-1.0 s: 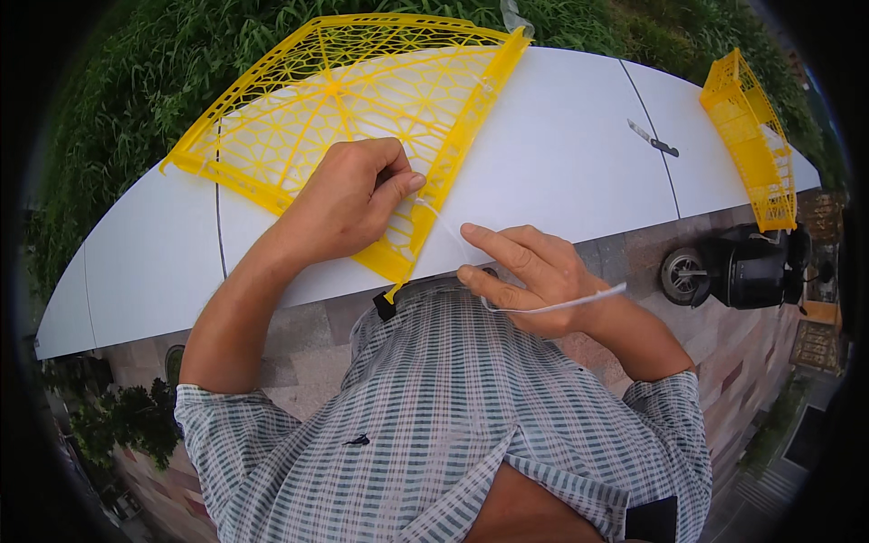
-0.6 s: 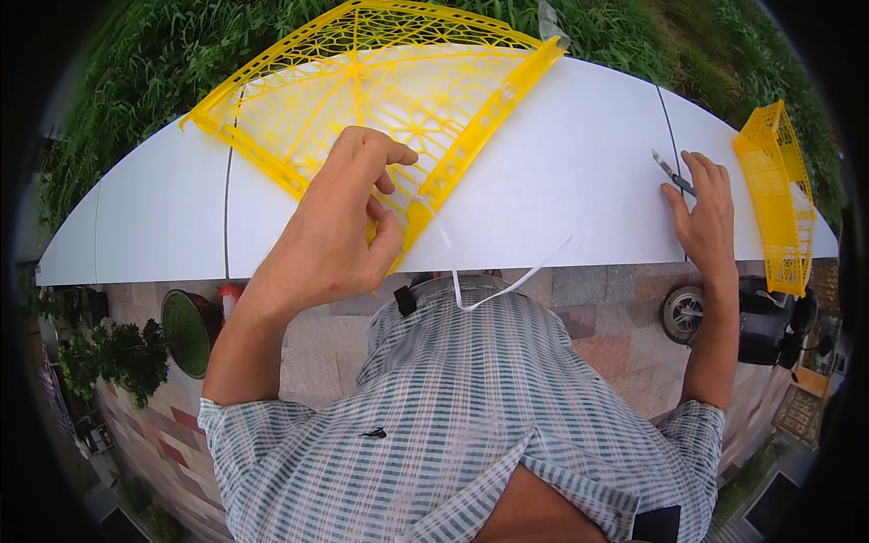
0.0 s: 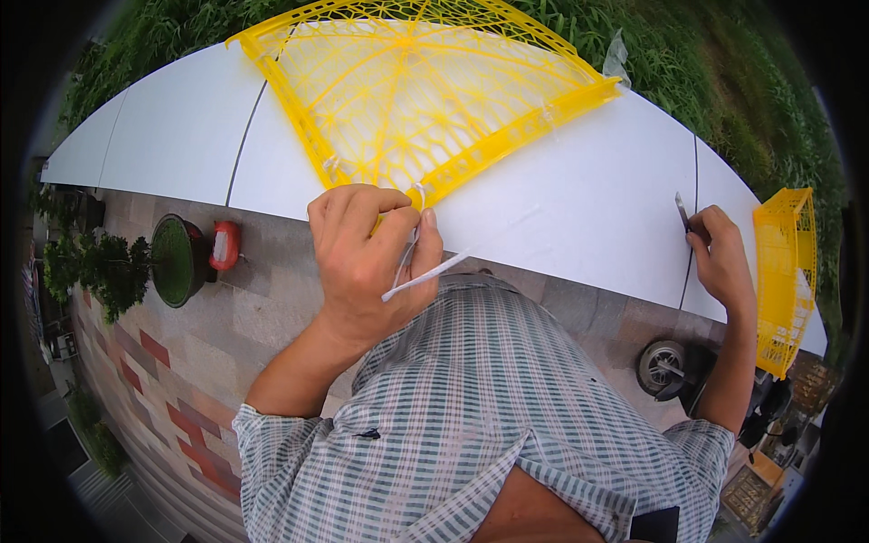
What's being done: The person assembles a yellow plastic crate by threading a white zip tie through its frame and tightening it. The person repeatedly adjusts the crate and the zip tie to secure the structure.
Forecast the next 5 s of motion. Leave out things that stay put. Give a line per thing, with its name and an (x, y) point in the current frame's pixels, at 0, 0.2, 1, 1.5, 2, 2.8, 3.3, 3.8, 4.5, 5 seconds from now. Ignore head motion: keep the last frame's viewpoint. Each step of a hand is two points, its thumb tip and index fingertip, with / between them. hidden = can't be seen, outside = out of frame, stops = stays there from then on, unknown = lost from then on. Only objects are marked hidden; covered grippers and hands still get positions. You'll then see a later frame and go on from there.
large yellow lattice crate frame: (414, 84) (414, 85) (414, 90) (397, 95) (378, 98) (384, 88) (380, 84) (345, 84) (335, 89) (328, 98)
long white zip tie: (396, 289) (394, 295) (413, 299) (428, 308) (470, 330) (325, 282) (344, 261) (360, 278) (385, 297) (361, 302)
small black-handled knife: (687, 221) (688, 218) (507, 210) (414, 222) (375, 231) (319, 245) (322, 243) hidden hidden hidden
left hand: (421, 220)/(417, 218) (414, 231)/(409, 224) (396, 242)/(391, 237) (413, 247)/(404, 245) (441, 255)/(438, 262) (305, 260)/(308, 250) (321, 259)/(313, 247) (336, 263)/(326, 252) (352, 275)/(347, 267) (338, 289)/(329, 286)
right hand: (692, 237)/(696, 232) (694, 232)/(699, 229) (528, 214)/(534, 206) (447, 226)/(452, 220) (432, 245)/(431, 229) (352, 242)/(370, 235) (367, 245)/(371, 236) (374, 254)/(370, 245) (385, 263)/(382, 253) (378, 270)/(374, 255)

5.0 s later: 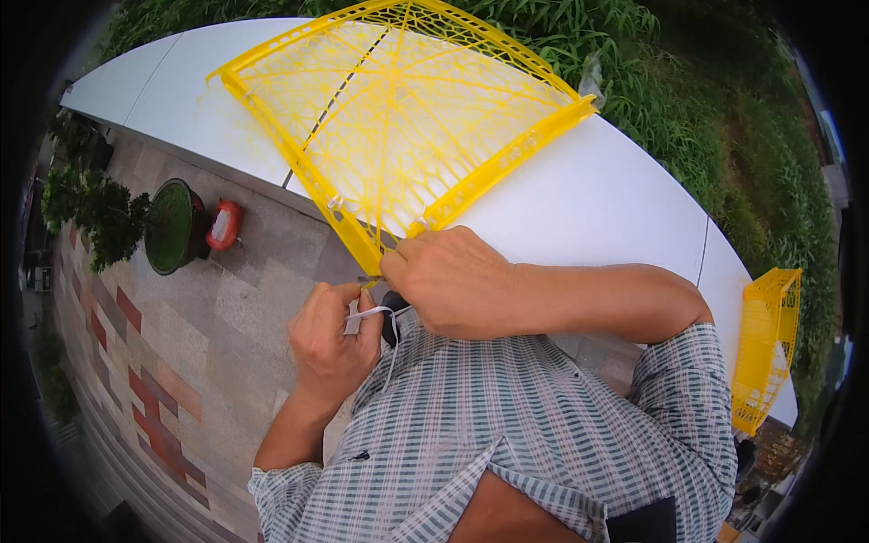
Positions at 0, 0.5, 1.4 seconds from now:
large yellow lattice crate frame: (401, 109) (410, 113) (380, 111)
long white zip tie: (390, 318) (427, 320) (412, 306)
left hand: (367, 300)/(362, 295) (387, 297)/(382, 295) (383, 275)/(375, 279)
right hand: (414, 290)/(412, 275) (422, 267)/(441, 266) (421, 272)/(427, 263)

